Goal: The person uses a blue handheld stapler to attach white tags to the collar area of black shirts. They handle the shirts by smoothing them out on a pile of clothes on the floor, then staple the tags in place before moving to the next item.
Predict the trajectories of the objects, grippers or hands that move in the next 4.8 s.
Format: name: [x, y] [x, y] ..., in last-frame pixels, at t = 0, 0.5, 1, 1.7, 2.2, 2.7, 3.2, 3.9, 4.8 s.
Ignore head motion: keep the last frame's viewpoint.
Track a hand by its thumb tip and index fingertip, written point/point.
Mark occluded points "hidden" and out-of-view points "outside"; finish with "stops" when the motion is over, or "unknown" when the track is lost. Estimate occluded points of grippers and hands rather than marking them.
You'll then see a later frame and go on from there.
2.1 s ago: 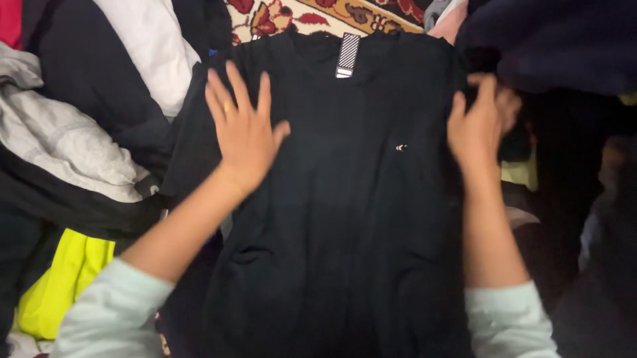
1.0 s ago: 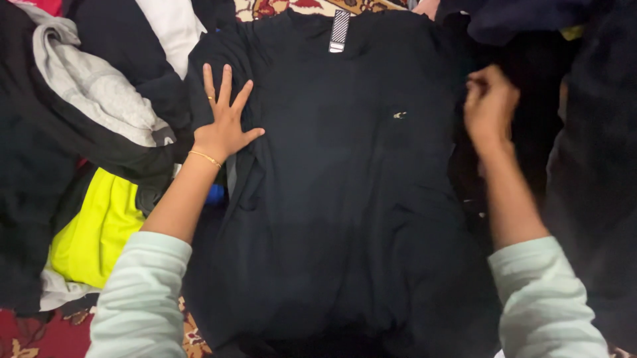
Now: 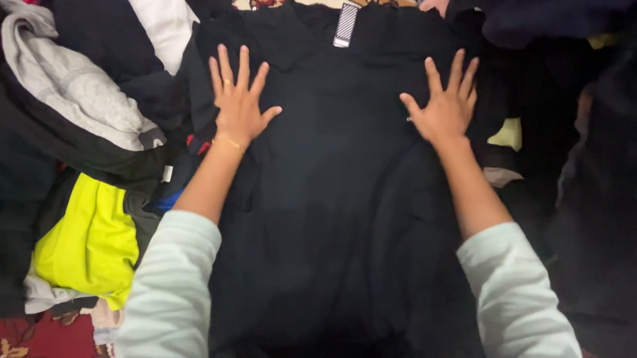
black V-neck shirt: [20, 204] [20, 204] [20, 204] [20, 204] outside outside outside outside [40, 170]
left hand: [282, 111]/[268, 63] [273, 172]/[263, 133] [264, 222]/[248, 202] [25, 259]/outside outside [27, 325]/[9, 307] [45, 312]/[22, 309] outside outside
right hand: [403, 97]/[428, 59] [394, 177]/[412, 138] [384, 237]/[388, 202] [214, 249]/[178, 212] [54, 101]/[5, 81] [144, 64]/[118, 23] [88, 240]/[94, 222] outside/[15, 223] [27, 162]/[21, 155]

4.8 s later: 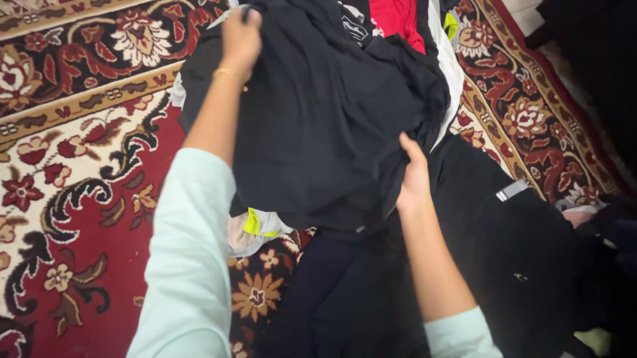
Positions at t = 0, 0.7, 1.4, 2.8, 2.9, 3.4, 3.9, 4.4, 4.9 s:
black V-neck shirt: [318, 124] [314, 135] [326, 136] [327, 182] [326, 188] [284, 241] outside outside [454, 354]
left hand: [254, 12]/[254, 9] [213, 135]/[215, 128] [220, 152]/[239, 148] [260, 86]/[257, 82] [250, 88]/[250, 83] [231, 122]/[227, 112] [456, 152]/[459, 143] [531, 229]/[521, 226] [410, 303]/[416, 281]
right hand: [399, 136]/[384, 127] [431, 147]/[395, 148] [454, 143]/[435, 131] [399, 134]/[408, 124] [400, 139]/[411, 125] [373, 315]/[367, 311] outside outside outside

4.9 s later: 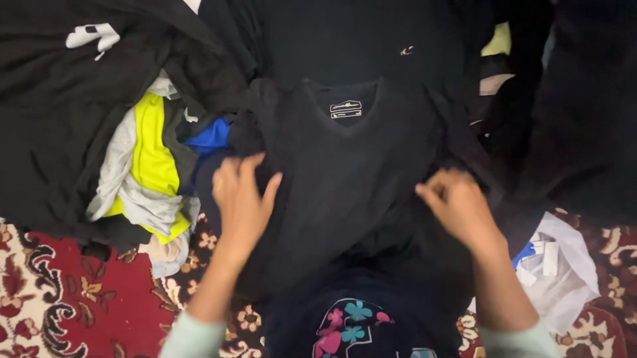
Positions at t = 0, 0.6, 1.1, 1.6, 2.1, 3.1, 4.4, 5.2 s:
black V-neck shirt: [348, 179] [348, 181] [342, 177] [341, 176] [349, 184] [349, 192] [343, 185] [348, 189]
left hand: [278, 177]/[262, 157] [257, 207]/[258, 206] [270, 232]/[263, 230] [266, 240]/[255, 197] [246, 229]/[239, 199] [299, 101]/[296, 86] [315, 89]/[313, 93] [327, 99]/[327, 102]
right hand: [417, 191]/[428, 191] [423, 192]/[431, 187] [379, 227]/[377, 207] [371, 218]/[368, 210] [500, 201]/[509, 196] [364, 133]/[378, 98] [339, 94]/[335, 86] [340, 97]/[338, 98]

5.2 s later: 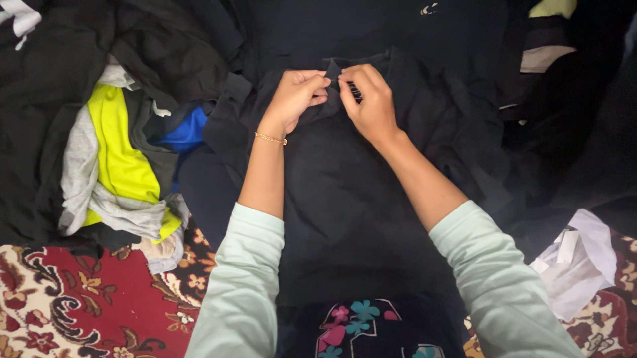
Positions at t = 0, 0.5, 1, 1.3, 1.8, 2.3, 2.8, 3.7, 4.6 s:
black V-neck shirt: [353, 189] [354, 188] [353, 189] [354, 187] [356, 185] [356, 188] [351, 192] [326, 184] [326, 184]
left hand: [328, 80]/[327, 85] [329, 80]/[335, 77] [332, 85]/[338, 75] [333, 88]/[339, 80] [336, 98]/[334, 102] [338, 83]/[341, 87] [319, 85]/[322, 93] [534, 317]/[533, 316] [573, 307]/[555, 285]
right hand: [344, 80]/[342, 81] [365, 86]/[372, 84] [343, 88]/[341, 82] [340, 85]/[340, 84] [338, 85]/[337, 84] [340, 91]/[335, 85] [341, 98]/[338, 93] [536, 271]/[537, 263] [542, 290]/[560, 286]

